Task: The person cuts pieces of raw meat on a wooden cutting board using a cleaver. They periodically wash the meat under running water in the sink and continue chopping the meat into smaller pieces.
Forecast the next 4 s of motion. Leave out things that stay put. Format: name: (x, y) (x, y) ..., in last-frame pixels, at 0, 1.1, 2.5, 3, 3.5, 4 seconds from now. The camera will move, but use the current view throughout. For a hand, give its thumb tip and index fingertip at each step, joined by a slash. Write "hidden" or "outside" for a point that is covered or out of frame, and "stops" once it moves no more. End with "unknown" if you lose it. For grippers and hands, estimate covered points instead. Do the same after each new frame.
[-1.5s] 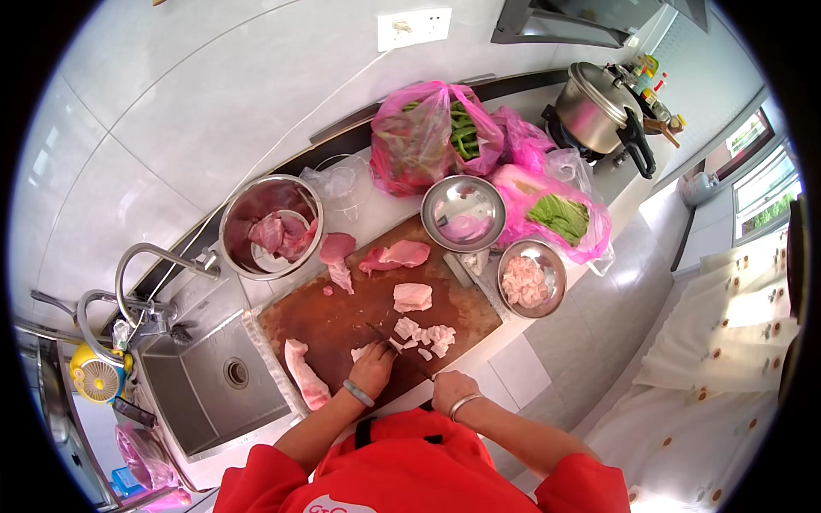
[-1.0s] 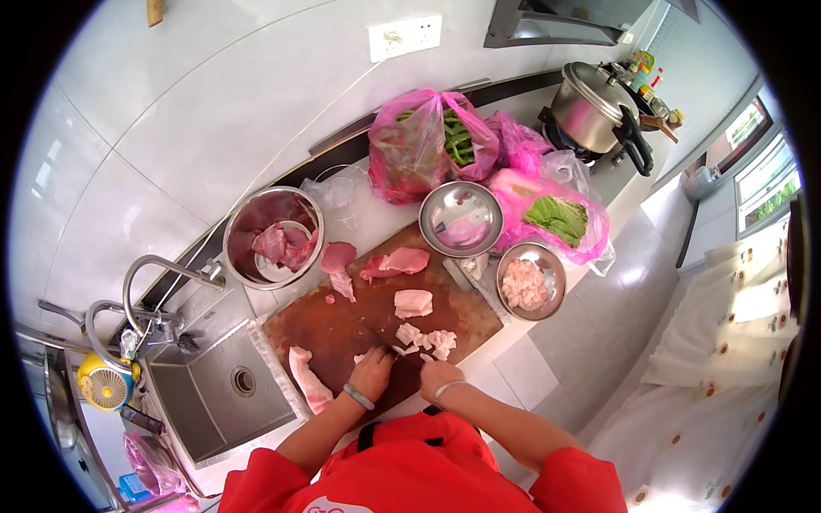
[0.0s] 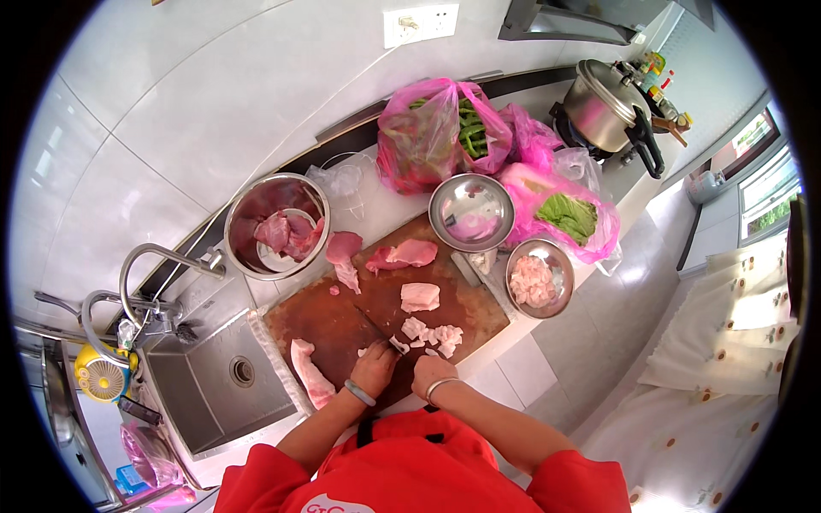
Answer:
cleaver with wooden handle: (390, 340) (406, 374) (410, 350) (401, 361) (396, 358) (404, 359)
left hand: (396, 360)/(393, 352) (387, 359)/(390, 352) (384, 360)/(374, 341) (388, 363)/(387, 354) stops
right hand: (419, 379)/(422, 377) (418, 401)/(424, 403) (438, 388)/(440, 389) (432, 401)/(436, 401) (427, 395)/(429, 395) (437, 395)/(440, 396)

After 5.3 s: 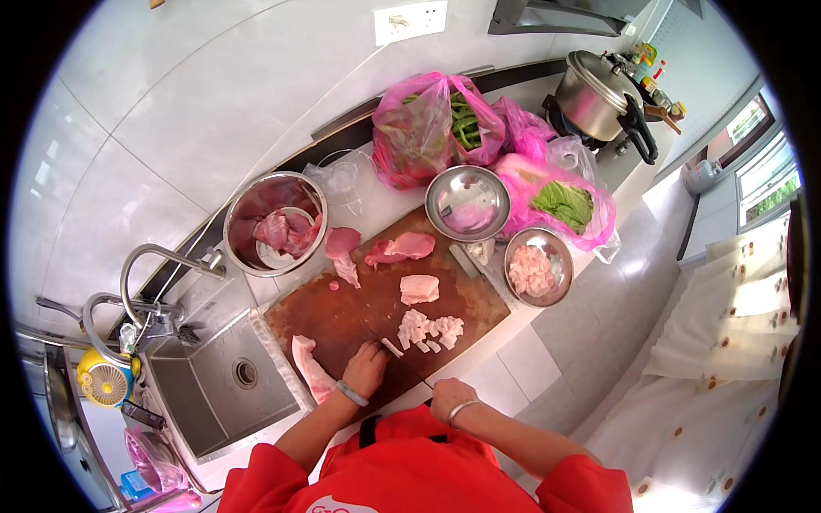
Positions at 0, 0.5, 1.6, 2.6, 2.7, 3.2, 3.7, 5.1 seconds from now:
cleaver with wooden handle: (407, 367) (415, 365) (411, 372) (434, 354) (440, 352) (448, 364) (454, 354) (553, 310)
diced pork fat pieces: (430, 331) (430, 331) (430, 331) (429, 324) (430, 324) (425, 327) (424, 333) (533, 275)
small slab of pork fat: (385, 348) (382, 347) (394, 364) hidden hidden hidden hidden hidden
left hand: (384, 360)/(387, 350) (385, 359)/(385, 350) (387, 366)/(391, 359) (390, 360)/(389, 355) (367, 346)/(367, 342) (409, 326)/(408, 319) (413, 358)/(416, 319) (530, 291)/(534, 250)
right hand: (436, 400)/(440, 400) (443, 398)/(447, 396) (443, 405)/(446, 402) (468, 365)/(473, 360) (473, 364)/(477, 358) (483, 375)/(486, 372) (476, 387)/(477, 389) (543, 345)/(547, 358)

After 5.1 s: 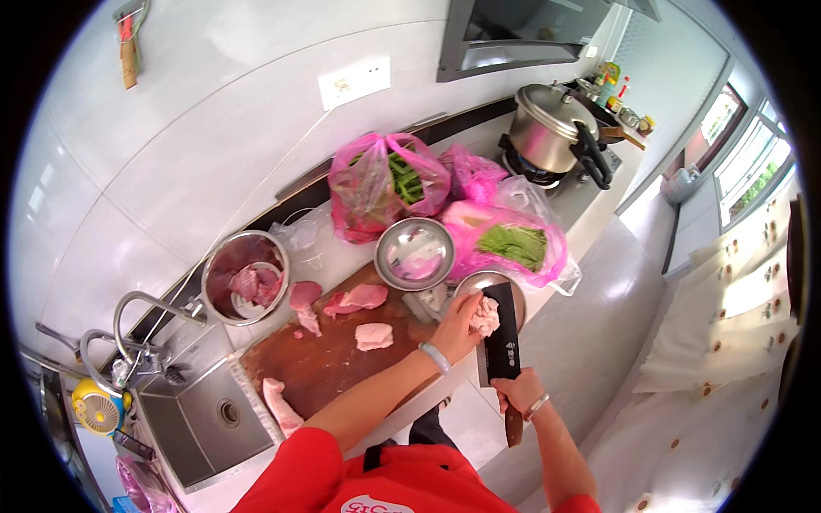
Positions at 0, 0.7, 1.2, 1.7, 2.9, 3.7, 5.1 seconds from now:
cleaver with wooden handle: (503, 349) (489, 343) (389, 384) (441, 403) (434, 382) (400, 388) (304, 378)
long strip of pork fat: (280, 408) (280, 408) (287, 402) (354, 343) (384, 320) stops
oblong piece of lean pork: (357, 300) (357, 300) (357, 300) (357, 300) (342, 298) (314, 287) (176, 473)
tapered piece of lean pork: (305, 304) (305, 304) (305, 304) (305, 304) (305, 304) (318, 309) (185, 482)
tiny scrap of lean pork: (298, 333) (298, 333) (298, 333) (298, 333) (298, 333) hidden (253, 374)
left hand: (480, 332)/(480, 293) (315, 340)/(308, 338) (310, 415)/(293, 409) (358, 357)/(353, 339) (339, 305)/(334, 298) (313, 297)/(310, 288) (186, 478)/(182, 462)
right hand: (495, 382)/(501, 394) (493, 379)/(500, 393) (411, 411)/(423, 421) (452, 431)/(458, 440) (453, 405)/(462, 409) (427, 405)/(437, 405) (266, 358)/(263, 356)

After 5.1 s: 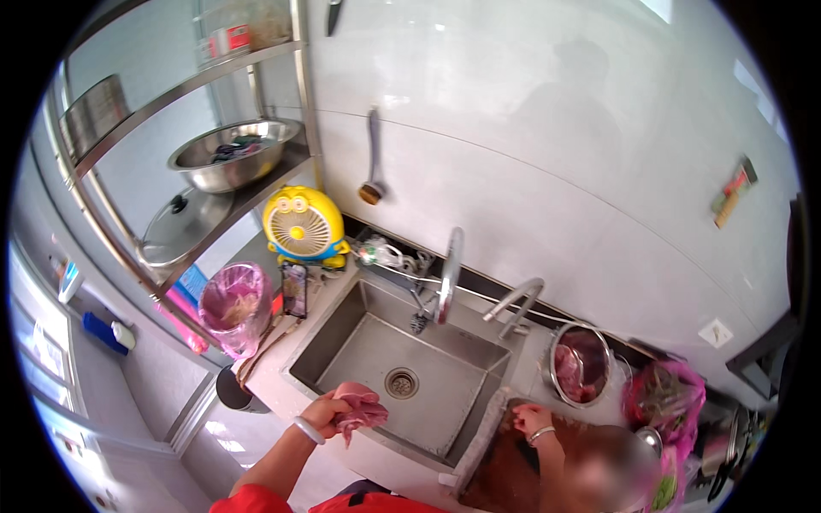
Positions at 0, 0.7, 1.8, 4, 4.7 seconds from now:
oblong piece of lean pork: (363, 405) (422, 377) hidden (433, 374) (400, 367)
tapered piece of lean pork: (354, 416) (419, 394) hidden (427, 388) (417, 389)
left hand: (353, 409)/(364, 393) (422, 380)/(424, 373) (433, 368)/(429, 367) (429, 391)/(430, 375) (395, 371)/(416, 368)
right hand: (519, 415)/(518, 411) (414, 303)/(420, 305) (428, 346)/(422, 363) (434, 374)/(430, 374) (416, 381)/(415, 389)

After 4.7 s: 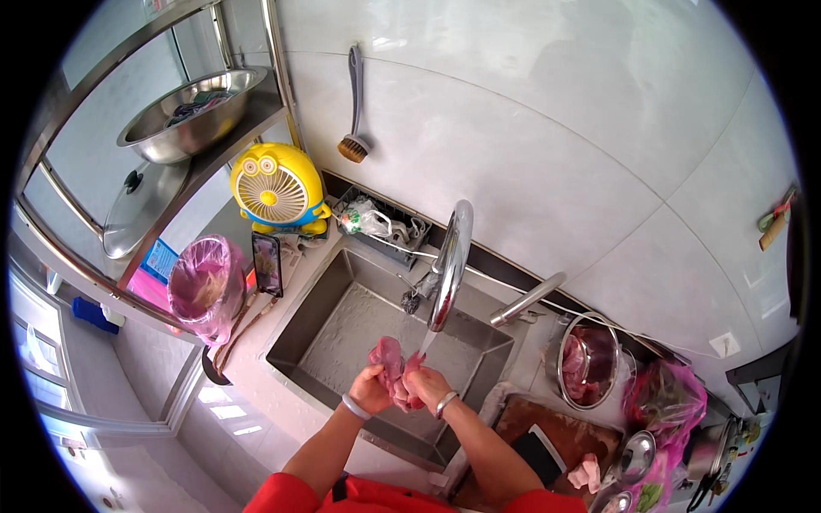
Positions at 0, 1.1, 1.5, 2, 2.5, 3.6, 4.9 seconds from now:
oblong piece of lean pork: (387, 358) (321, 373) (328, 371) (429, 402) (532, 429) (530, 439) (530, 439)
tapered piece of lean pork: (407, 383) (343, 391) (348, 393) (420, 428) (506, 451) (508, 441) (508, 441)
thin sliver of pork: hidden (401, 394) (414, 366) (469, 429) (513, 484) stops
chrome faucet lever: (418, 289) (418, 289) (418, 289) (418, 289) (418, 289) (418, 289) (407, 262)
left hand: (380, 366)/(406, 360) (321, 388)/(344, 380) (330, 388)/(351, 376) (431, 424)/(439, 407) (531, 445)/(530, 438) (420, 328)/(416, 329) (406, 262)/(377, 254)
right hand: (406, 373)/(404, 382) (405, 395)/(406, 402) (410, 364)/(409, 367) (469, 432)/(469, 431) (508, 482)/(510, 475) (535, 503)/(534, 504) (545, 502)/(549, 500)

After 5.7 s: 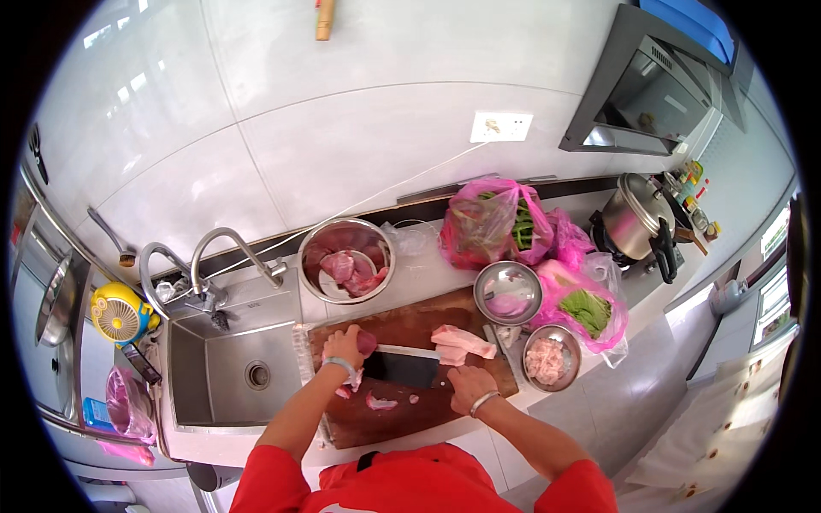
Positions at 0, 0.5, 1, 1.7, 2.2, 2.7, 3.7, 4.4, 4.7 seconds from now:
cleaver with wooden handle: (414, 369) (465, 400) (474, 391) (473, 393) (464, 396) (459, 390) (438, 397) stops
long strip of pork fat: (464, 340) (477, 345) (451, 324) (443, 322) stops
short block of pork fat: (450, 355) (460, 357) (439, 343) stops
left hand: (364, 354)/(359, 330) (457, 360)/(474, 343) (437, 334)/(438, 316) (411, 398)/(408, 390) (411, 394)/(409, 389) (420, 386)/(416, 385) (415, 402)/(416, 393) (415, 400)/(418, 388) (416, 398)/(418, 386)
right hand: (459, 390)/(457, 381) (509, 427)/(507, 420) (515, 427)/(514, 419) (497, 427)/(501, 426) (490, 434)/(494, 426) (483, 430)/(483, 411) (477, 428)/(469, 408) stops

